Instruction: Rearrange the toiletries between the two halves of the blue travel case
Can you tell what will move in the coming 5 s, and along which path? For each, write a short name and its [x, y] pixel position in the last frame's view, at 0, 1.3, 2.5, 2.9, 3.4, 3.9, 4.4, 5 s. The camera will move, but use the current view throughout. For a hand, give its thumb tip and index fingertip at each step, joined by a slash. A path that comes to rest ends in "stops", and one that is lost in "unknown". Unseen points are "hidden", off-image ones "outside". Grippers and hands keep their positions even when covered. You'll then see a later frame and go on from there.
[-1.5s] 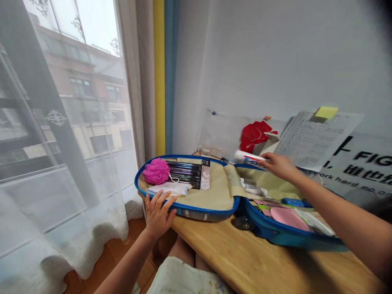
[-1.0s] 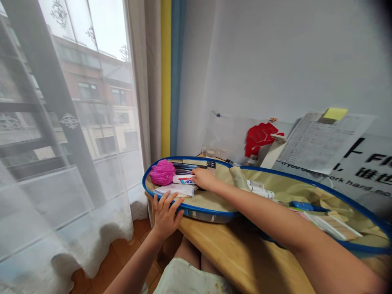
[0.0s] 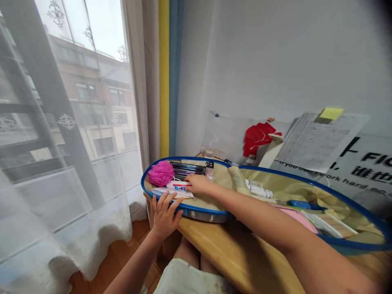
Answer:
red and white toothpaste tube: [179, 185] [192, 186] stops
small blue bottle: [300, 204] hidden [180, 184] [174, 187] [178, 188] stops
pink oval case: [300, 219] [300, 219] [300, 219] [300, 219] [300, 219] [300, 219] [300, 221] [265, 182]

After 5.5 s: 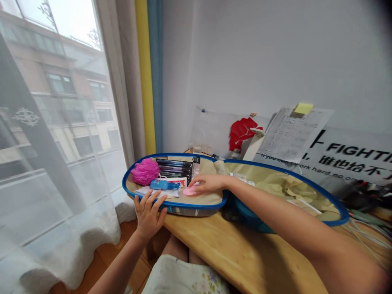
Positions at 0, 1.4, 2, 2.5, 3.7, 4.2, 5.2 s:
green and pink sachet: hidden [255, 196] [256, 194] [228, 158] [192, 172] stops
green and pink sachet: [261, 199] [261, 199] [261, 199] [261, 199] hidden [256, 198] [221, 155]
right hand: [194, 192]/[189, 190] [266, 197]/[262, 196] [263, 195]/[263, 194] [226, 160]/[230, 161] [197, 166]/[202, 169] [261, 200]/[257, 197] [220, 154]/[224, 158]

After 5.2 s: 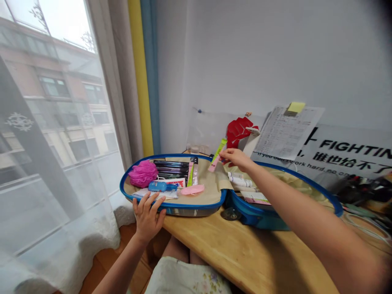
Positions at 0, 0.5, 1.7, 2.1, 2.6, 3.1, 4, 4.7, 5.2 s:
green and pink sachet: [217, 154] [195, 170] stops
green and pink sachet: [258, 201] hidden [261, 201] [262, 201] [252, 171] [205, 165] [199, 171] stops
right hand: [217, 154]/[221, 157] [195, 170]/[197, 171] [266, 202]/[259, 199] [266, 201]/[262, 201] [250, 173]/[254, 173] [203, 164]/[209, 165] [198, 170]/[202, 175] [213, 147]/[213, 153] [260, 193]/[257, 190]

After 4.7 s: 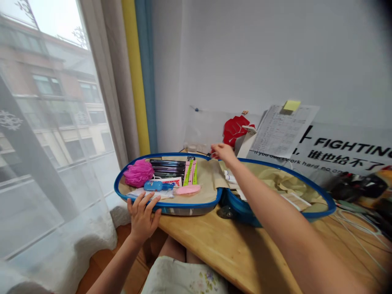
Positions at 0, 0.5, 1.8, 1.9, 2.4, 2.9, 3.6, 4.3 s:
slim cream tube: [240, 187] [240, 187] [242, 184] [242, 182] [193, 160] [165, 174] stops
right hand: [210, 146]/[209, 152] [256, 191]/[254, 188] [249, 187]/[247, 185] [250, 183]/[248, 183] [202, 162]/[201, 159] [174, 175]/[171, 172] [213, 150]/[212, 153] [241, 188]/[239, 185]

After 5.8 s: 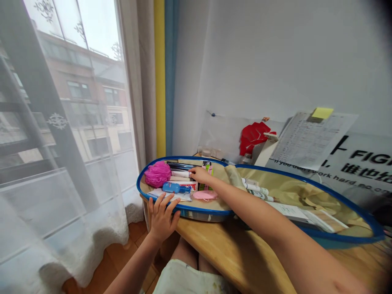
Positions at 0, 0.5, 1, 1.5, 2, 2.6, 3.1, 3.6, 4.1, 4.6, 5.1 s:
small white tube: [254, 188] [254, 188] [254, 188] [252, 186] [232, 164] [180, 170] stops
small bottle with white cap: [250, 182] [250, 182] [250, 182] [250, 182] [250, 182] [250, 182] [250, 182] [250, 182] [242, 160] [199, 172] [197, 175]
right hand: [190, 175]/[186, 173] [203, 167]/[198, 165] [261, 190]/[258, 187] [256, 190]/[253, 188] [234, 168]/[234, 167] [182, 171]/[185, 168] [230, 156]/[226, 157] [254, 184]/[248, 180] [243, 165]/[243, 162] [196, 174]/[201, 178] [192, 173]/[198, 178]

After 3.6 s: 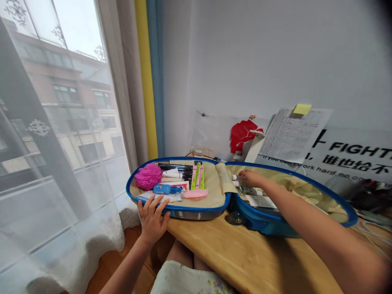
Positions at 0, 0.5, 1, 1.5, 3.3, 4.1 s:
small bottle with white cap: [239, 178] [230, 158] [189, 172] [187, 175] [192, 182] [192, 182]
long white carton: [262, 202] [262, 202] [262, 202] [262, 202] [263, 200] [167, 160]
right hand: [243, 180]/[238, 176] [231, 162]/[232, 159] [187, 174]/[192, 177] [183, 174]/[189, 178] [283, 204]/[265, 195] [176, 164]/[174, 156]

